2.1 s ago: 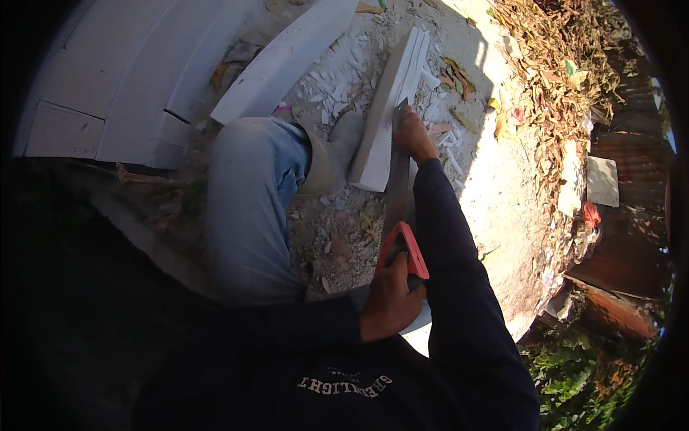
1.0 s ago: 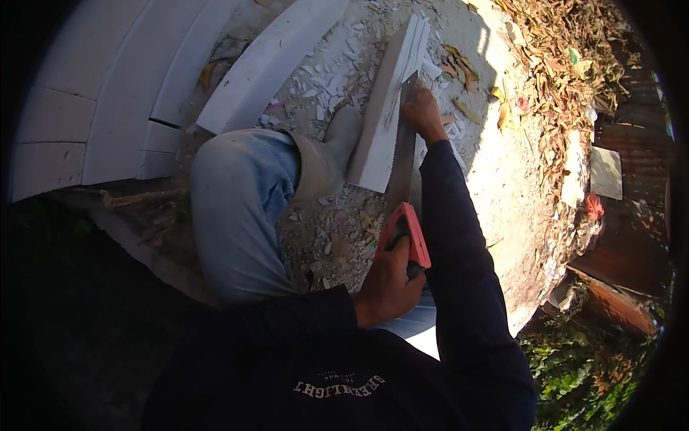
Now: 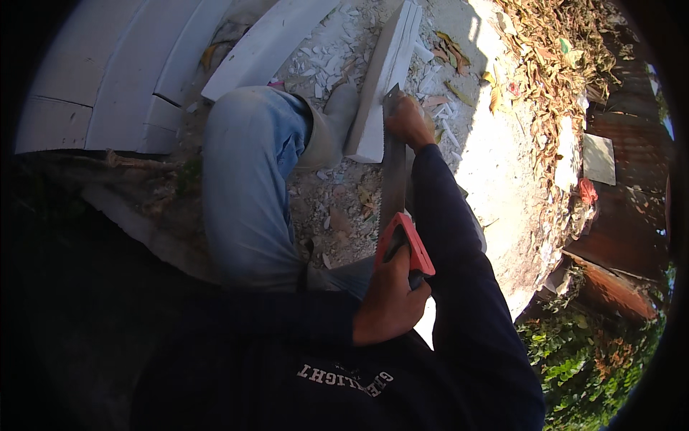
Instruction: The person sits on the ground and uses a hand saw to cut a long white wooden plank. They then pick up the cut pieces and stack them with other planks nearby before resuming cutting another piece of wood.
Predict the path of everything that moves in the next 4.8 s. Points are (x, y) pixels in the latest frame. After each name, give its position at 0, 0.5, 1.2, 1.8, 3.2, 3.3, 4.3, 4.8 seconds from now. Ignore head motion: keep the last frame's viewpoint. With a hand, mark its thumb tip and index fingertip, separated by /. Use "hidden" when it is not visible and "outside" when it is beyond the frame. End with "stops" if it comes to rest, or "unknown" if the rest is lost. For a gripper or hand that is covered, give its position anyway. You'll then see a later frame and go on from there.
hand saw with red handle: (394, 192) (404, 178) (413, 103) (411, 124) (418, 96) (419, 96) (421, 103) (422, 88)
left hand: (422, 279)/(423, 246) (413, 273)/(413, 249) (433, 157)/(433, 143) (430, 185)/(431, 171) (441, 147)/(441, 133) (444, 147)/(444, 136) (442, 164)/(446, 146) (446, 136)/(446, 126)
right hand: (390, 116)/(399, 99) (421, 101)/(435, 77) (417, 48)/(424, 38) (412, 67)/(418, 55) (415, 45)/(420, 39) (415, 47)/(420, 42) (421, 49)/(426, 40) (417, 41)/(420, 36)

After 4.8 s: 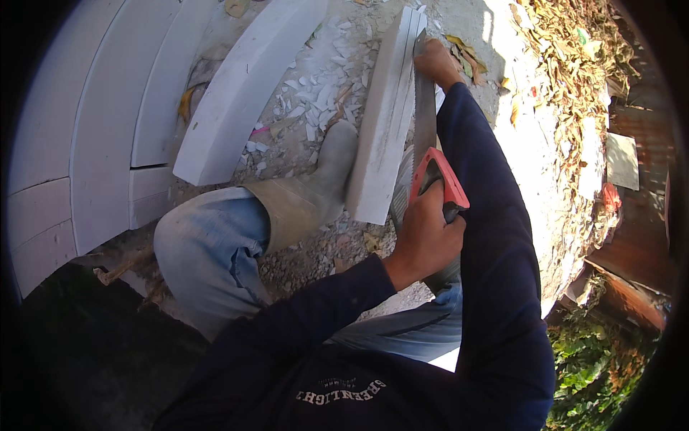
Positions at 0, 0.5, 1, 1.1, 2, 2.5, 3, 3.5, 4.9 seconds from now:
hand saw with red handle: (425, 129) (407, 211) (407, 209) (418, 172) (419, 146) (411, 202) (402, 272) (419, 155) (392, 267)
left hand: (452, 214)/(452, 198) (427, 311)/(426, 297) (416, 315)/(419, 297) (436, 270)/(438, 254) (443, 232)/(445, 215) (432, 301)/(432, 286) (413, 375)/(418, 362) (447, 245)/(450, 225) (405, 362)/(403, 349)
right hand: (418, 56)/(422, 47) (408, 119)/(416, 100) (420, 112)/(430, 93) (422, 84)/(430, 71) (416, 66)/(420, 57) (411, 112)/(418, 96) (420, 172)/(436, 139) (416, 74)/(421, 61) (400, 171)/(411, 147)

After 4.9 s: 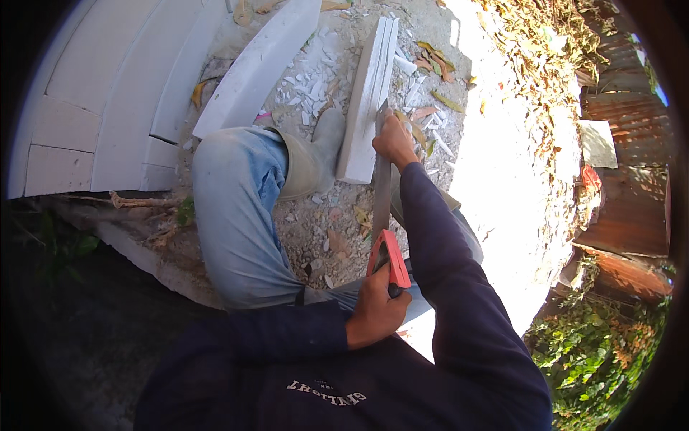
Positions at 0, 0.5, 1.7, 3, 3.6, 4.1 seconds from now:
hand saw with red handle: (381, 207) (374, 200) (367, 107) (370, 176) (388, 154) (385, 187)
long white plank with scored lines: (367, 97) (367, 97) (379, 73) (371, 82) stops
left hand: (405, 289)/(401, 276) (381, 310)/(371, 305) (359, 187)/(352, 180) (374, 244)/(373, 237) (409, 226)/(412, 213) (410, 267)/(404, 254)
right hand: (382, 137)/(389, 120) (372, 168)/(369, 177) (377, 127)/(372, 144) (385, 116)/(396, 94) (389, 91)/(395, 87) (387, 115)/(393, 99)

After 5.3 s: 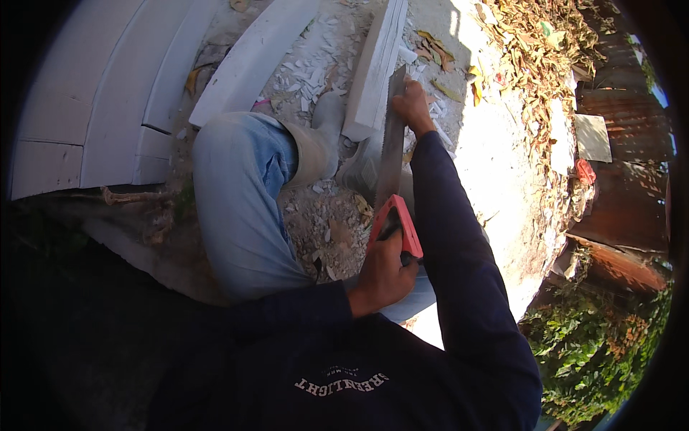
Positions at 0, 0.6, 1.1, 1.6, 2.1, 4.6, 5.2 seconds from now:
hand saw with red handle: (390, 172) (392, 150) (383, 235) (392, 153) (391, 211) (393, 153) (396, 147)
left hand: (414, 254)/(411, 243) (420, 225)/(417, 213) (411, 330)/(415, 307) (420, 231)/(420, 216) (418, 298)/(420, 277) (421, 232)/(420, 215) (425, 217)/(423, 203)
right hand: (397, 97)/(401, 88) (390, 84)/(396, 77) (377, 154)/(379, 140) (395, 83)/(400, 74) (392, 130)/(398, 114) (396, 85)/(400, 79) (395, 81)/(394, 76)

